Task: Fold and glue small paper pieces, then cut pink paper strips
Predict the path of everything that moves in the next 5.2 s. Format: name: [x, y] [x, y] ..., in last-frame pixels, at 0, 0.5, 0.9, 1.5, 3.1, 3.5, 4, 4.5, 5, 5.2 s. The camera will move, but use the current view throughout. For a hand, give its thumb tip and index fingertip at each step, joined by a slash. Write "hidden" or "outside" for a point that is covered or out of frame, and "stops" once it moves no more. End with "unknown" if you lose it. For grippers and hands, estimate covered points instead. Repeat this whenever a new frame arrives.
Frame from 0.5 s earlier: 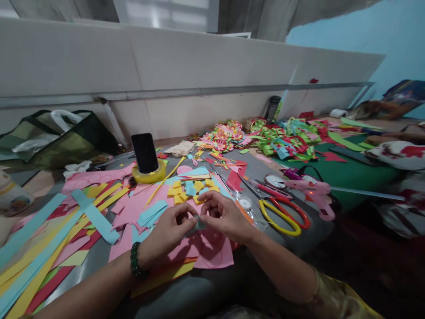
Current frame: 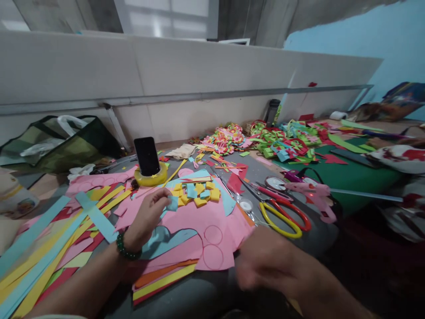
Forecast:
pink hot glue gun: [313, 191] [313, 191] [313, 191] [313, 191] [232, 220] [227, 221] [228, 221] [245, 207] [321, 186] [324, 187]
small light blue paper piece: [172, 204] [188, 196] [196, 202] stops
small light blue paper piece: hidden hidden [156, 212] [156, 206] [198, 224] [197, 224] [199, 224] [197, 219] [188, 207] [183, 203]
left hand: [171, 200]/[171, 201] [186, 196]/[189, 195] [167, 199]/[158, 200] [153, 207]/[149, 214] [195, 226]/[202, 226] [196, 226]/[203, 228] [195, 227]/[202, 227] [196, 221]/[199, 221] [188, 203]/[187, 208] [182, 199]/[175, 208]

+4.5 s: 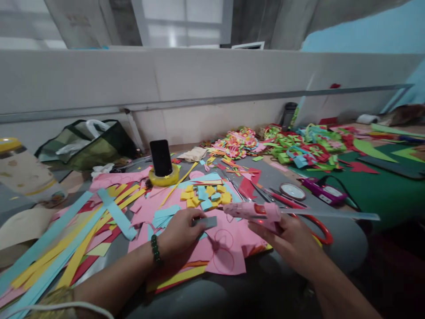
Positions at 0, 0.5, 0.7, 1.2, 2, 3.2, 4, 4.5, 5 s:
pink hot glue gun: [258, 213] [342, 196] [345, 198] [329, 200] [332, 201] stops
small light blue paper piece: [207, 222] [199, 209] [195, 205] [203, 221] [206, 216] [208, 224] [209, 226] [208, 227] [173, 194]
left hand: [206, 224]/[209, 225] [199, 205]/[198, 210] [193, 201]/[186, 209] [205, 215]/[199, 224] [209, 218]/[209, 230] [210, 225]/[211, 238] [211, 222]/[208, 230] [206, 221]/[205, 224] [174, 189]/[172, 192]
right hand: [249, 225]/[246, 227] [313, 200]/[315, 196] [330, 202]/[339, 213] [336, 215]/[353, 222] [211, 220]/[215, 223] [211, 221]/[213, 215] [208, 230]/[208, 225] [210, 235]/[205, 223] unknown

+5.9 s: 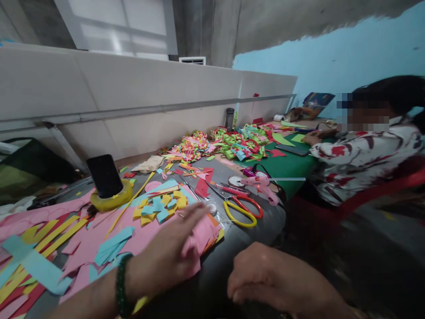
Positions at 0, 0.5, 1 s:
left hand: [188, 244]/[204, 208] [191, 228]/[188, 257] [197, 283]/[209, 242]
right hand: [237, 296]/[236, 310] [218, 280]/[208, 297] [233, 221]/[235, 227]

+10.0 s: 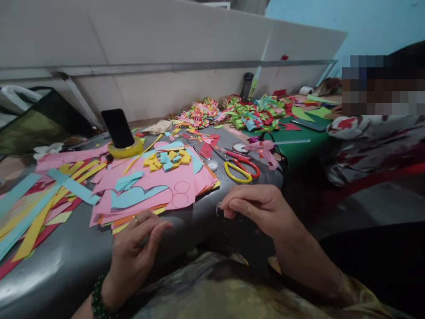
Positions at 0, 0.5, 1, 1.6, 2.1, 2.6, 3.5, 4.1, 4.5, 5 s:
folded light blue paper piece: [177, 222] [195, 238] [217, 257] [192, 232] [168, 184] hidden hidden hidden hidden hidden

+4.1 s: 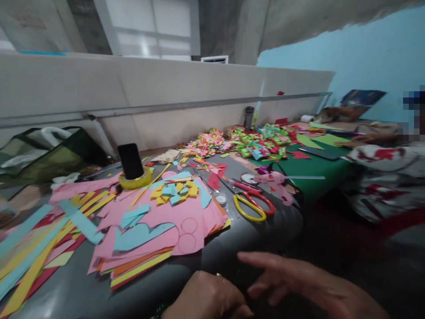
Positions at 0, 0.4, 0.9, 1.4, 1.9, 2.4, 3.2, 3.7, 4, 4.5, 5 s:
pink hot glue gun: [274, 181] [274, 181] [274, 181] [274, 181] [274, 181] [274, 181] [274, 181] [274, 179] [275, 180] [275, 180] [203, 210]
short light blue paper strip: hidden [137, 211] [139, 209] [134, 206] [119, 196] [155, 204] [152, 205] [172, 220] stops
left hand: outside [134, 209]/[134, 209] [141, 210]/[133, 211] [134, 208]/[123, 218] [130, 200]/[126, 203] [159, 210]/[159, 205] [157, 212]/[161, 206] [173, 225]/[175, 205] [172, 223]/[173, 205] [171, 216]/[177, 207] [170, 215]/[174, 208]
right hand: [296, 270]/[260, 248] [258, 235]/[251, 224] [230, 233]/[222, 224] [216, 233]/[210, 227] [236, 217]/[232, 214] [253, 196]/[261, 197] [233, 206]/[228, 207] [269, 191]/[273, 197] [268, 188]/[280, 189] [254, 188]/[264, 201] [200, 217]/[208, 221]

